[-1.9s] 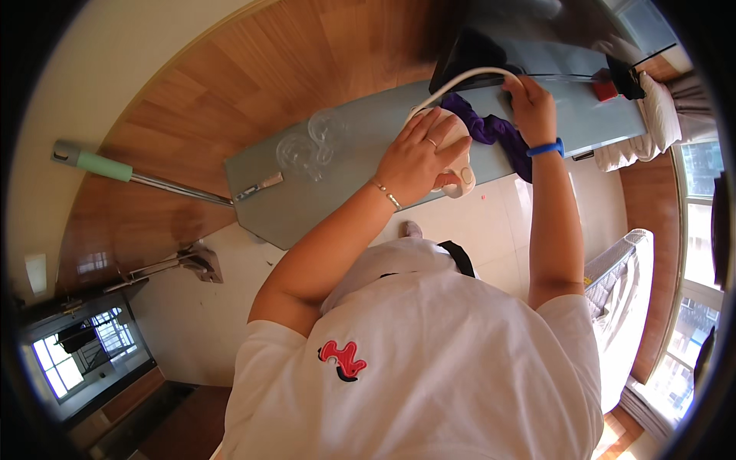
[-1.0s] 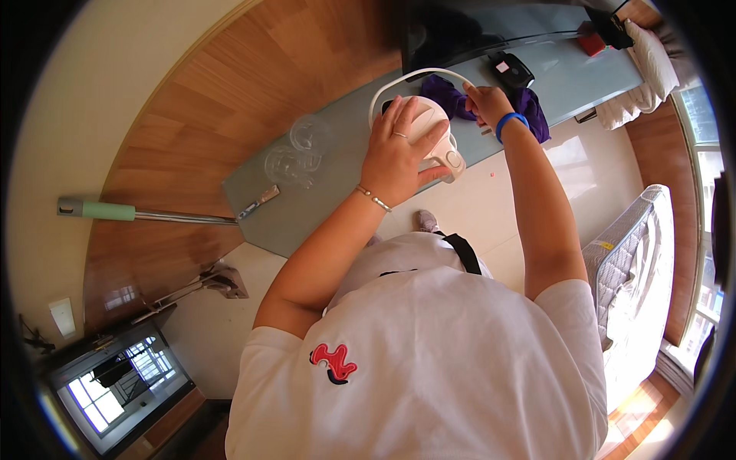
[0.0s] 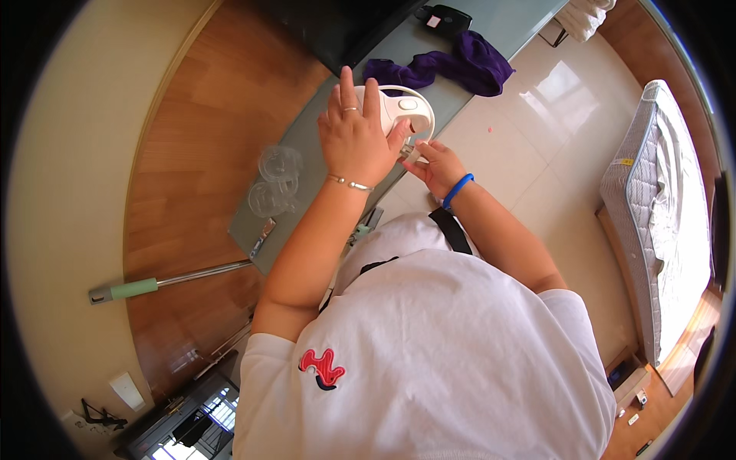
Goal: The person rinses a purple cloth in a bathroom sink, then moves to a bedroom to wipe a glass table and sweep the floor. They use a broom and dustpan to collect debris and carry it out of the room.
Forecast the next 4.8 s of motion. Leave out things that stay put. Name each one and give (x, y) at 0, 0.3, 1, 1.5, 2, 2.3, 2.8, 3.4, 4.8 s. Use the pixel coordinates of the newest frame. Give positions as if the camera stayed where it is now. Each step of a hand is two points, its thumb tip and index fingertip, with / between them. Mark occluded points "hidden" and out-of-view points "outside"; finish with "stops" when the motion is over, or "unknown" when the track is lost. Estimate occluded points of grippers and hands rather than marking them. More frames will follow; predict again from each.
white electric kettle with cord: (383, 117) (365, 125) (365, 125) (362, 123) (360, 114) (362, 108) stops
left hand: (403, 125)/(371, 90) (386, 190)/(395, 172) (359, 163)/(358, 160) (351, 152)/(347, 151) (319, 138)/(322, 126) (358, 127)/(328, 108) (356, 127)/(323, 115) (357, 159)/(363, 151) (407, 118)/(370, 71)
right hand: (419, 141)/(410, 143) (422, 145)/(410, 149) (422, 142)/(420, 141) (424, 131)/(421, 133) (419, 135)/(415, 136) (434, 125)/(427, 124) (446, 120)/(443, 116) (413, 143)/(414, 134) (456, 93)/(448, 81)

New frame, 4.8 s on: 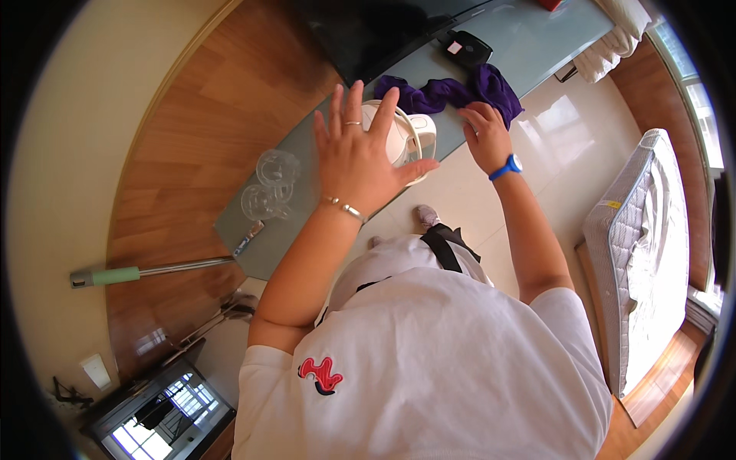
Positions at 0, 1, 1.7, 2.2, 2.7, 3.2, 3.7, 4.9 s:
white electric kettle with cord: (393, 136) (378, 125) (376, 127) (372, 123) (365, 124) (365, 118) (342, 119) (312, 114)
purple cloth: (462, 92) (475, 92) (467, 123) (466, 120) (461, 119) (433, 128) (412, 114) (321, 187)
left hand: (420, 150)/(394, 97) (392, 134)/(371, 92) (387, 131)/(368, 93) (384, 131)/(363, 91) (367, 139)/(378, 99) (375, 138)/(383, 103) (349, 129)/(344, 93) (293, 196)/(273, 178)
right hand: (467, 126)/(462, 113) (452, 110)/(452, 96) (424, 154)/(416, 138) (416, 149)/(416, 146) (401, 117)/(402, 121) (394, 125)/(394, 131) (429, 92)/(429, 78) (345, 204)/(321, 183)

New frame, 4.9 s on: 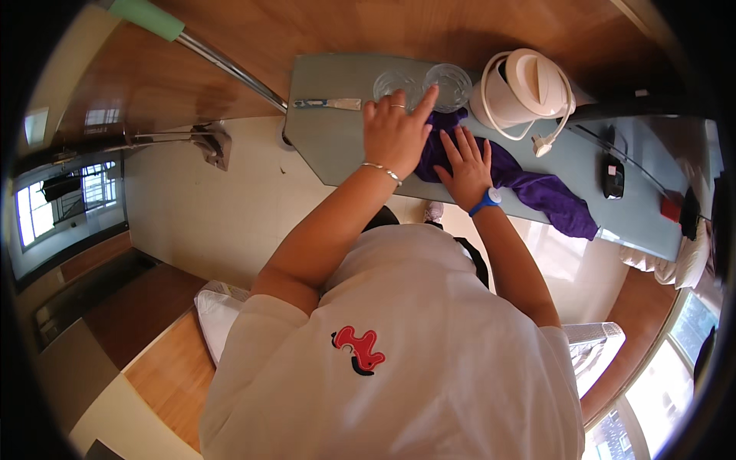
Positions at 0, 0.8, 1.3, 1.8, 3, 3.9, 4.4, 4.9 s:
purple cloth: (500, 170) (398, 150) (398, 150) (418, 138) (300, 137) (404, 152) (382, 137) (604, 196)
pair of clear glass mugs: (422, 89) (410, 79) (423, 75) stops
metal scraper with blue handle: (328, 103) (328, 103) (328, 103) (328, 103) (269, 159) (263, 152) (280, 156) (388, 149)
left hand: (427, 121)/(434, 90) (398, 88)/(401, 85) (420, 88)/(433, 94) (380, 95)/(381, 92) (282, 160)/(294, 160) (275, 155)/(286, 157) (290, 162)/(300, 165) (393, 156)/(397, 160)
right hand: (444, 167)/(449, 133) (440, 136)/(469, 110) (443, 103)/(452, 62) (466, 154)/(480, 124) (365, 167)/(375, 121) (443, 194)/(467, 154) (377, 172)/(373, 139) (553, 167)/(572, 152)

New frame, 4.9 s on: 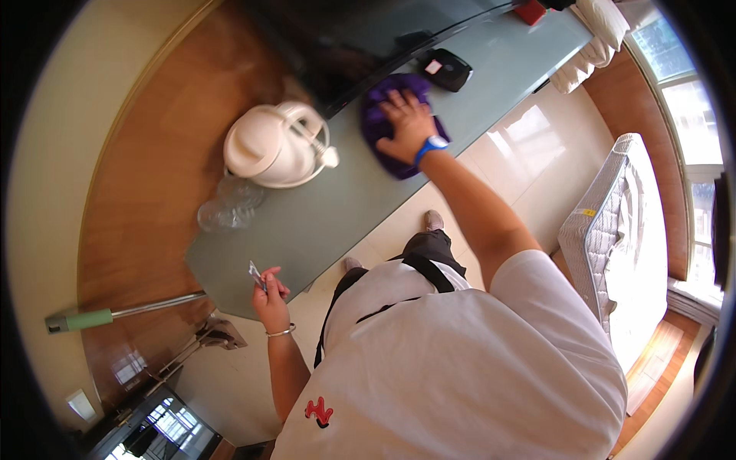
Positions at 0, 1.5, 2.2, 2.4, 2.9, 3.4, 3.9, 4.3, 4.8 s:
purple cloth: (397, 121) (483, 43) (548, 45) (548, 49) (557, 11) (543, 7) (518, 19) (517, 11) (543, 16)
metal scraper with blue handle: (258, 277) (433, 105) (562, 52) (562, 46) (556, 17) (557, 25) (575, 70) (570, 61) (563, 49)
black hair dryer bag with colorful box: (541, 7) (541, 7) (541, 7) (541, 7) (541, 7) (530, 2) (550, 43) (541, 50) (545, 36)
left hand: (270, 274)/(279, 271) (416, 133)/(419, 140) (539, 69)/(534, 74) (542, 64)/(538, 70) (540, 37)/(537, 39) (522, 19)/(517, 23) (564, 92)/(564, 93) (557, 103)/(560, 107) (554, 73)/(551, 76)
right hand: (388, 135)/(387, 105) (473, 60)/(473, 41) (552, 61)/(547, 45) (560, 67)/(553, 50) (552, 16)/(555, 8) (546, 16)/(540, 10) (541, 41)/(528, 33) (525, 23)/(514, 11) (550, 31)/(544, 17)

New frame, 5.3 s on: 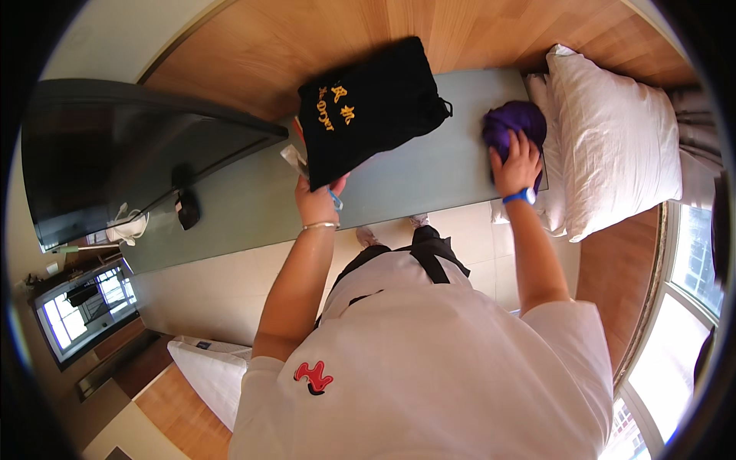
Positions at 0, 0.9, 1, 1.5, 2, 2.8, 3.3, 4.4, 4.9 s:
purple cloth: (514, 136) (591, 124) (640, 15) (23, 219) (34, 224) (98, 277) (131, 246) hidden hidden
metal scraper with blue handle: (301, 167) (302, 185) (288, 199) (277, 299) (267, 353) (315, 377) (258, 385) (180, 365) (128, 327)
black hair dryer bag with colorful box: (368, 112) (390, 88) (390, 88) (390, 88) hidden hidden hidden hidden hidden
left hand: (321, 163)/(320, 159) (302, 195)/(308, 188) (297, 204)/(304, 200) (287, 303)/(288, 297) (274, 353)/(273, 349) (312, 370)/(313, 367) (257, 384)/(259, 381) (179, 360)/(180, 357) (125, 322)/(128, 319)
right hand: (492, 150)/(509, 131) (658, 160)/(607, 69) unknown

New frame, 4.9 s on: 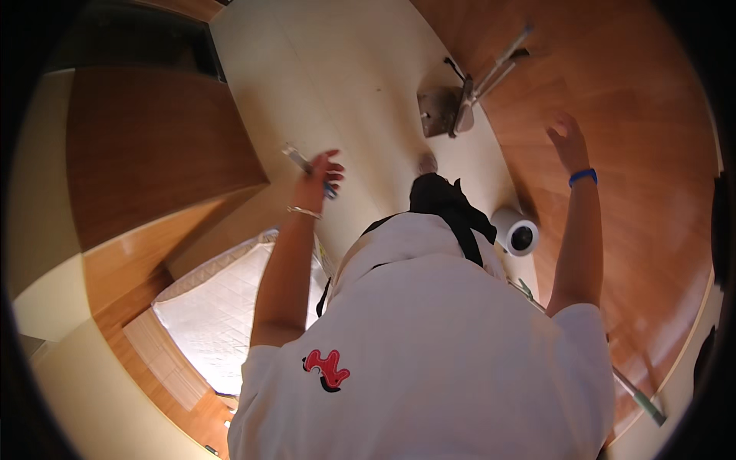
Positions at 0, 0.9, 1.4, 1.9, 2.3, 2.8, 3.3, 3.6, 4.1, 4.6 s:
metal scraper with blue handle: (306, 168) (405, 85) (386, 117) (367, 79) (364, 73) (365, 46) (374, 53) (375, 71) (360, 73) (373, 51)
long-handled broom: (489, 75) (467, 106) (409, 125) (446, 215) (443, 251) (432, 184) (468, 271) (502, 293) (496, 279) (474, 262)
long-handled dustpan: (444, 112) (444, 112) (428, 127) (444, 147) (427, 131) (412, 113) (411, 113) (409, 120) (419, 140) (424, 127)
left hand: (325, 157)/(338, 156) (422, 86)/(427, 103) (395, 129)/(395, 134) (375, 102)/(372, 109) (369, 91)/(367, 97) (368, 62)/(363, 70) (380, 71)/(373, 79) (385, 87)/(379, 98) (373, 85)/(368, 98) (382, 68)/(376, 77)
right hand: (548, 129)/(555, 112) (461, 105)/(469, 108) (412, 112)/(398, 113) (438, 275)/(434, 277) (419, 254)/(418, 263) (401, 217)/(400, 217) (453, 292)/(453, 290) (494, 314)/(494, 310) (484, 291)/(479, 290) (456, 288)/(453, 291)

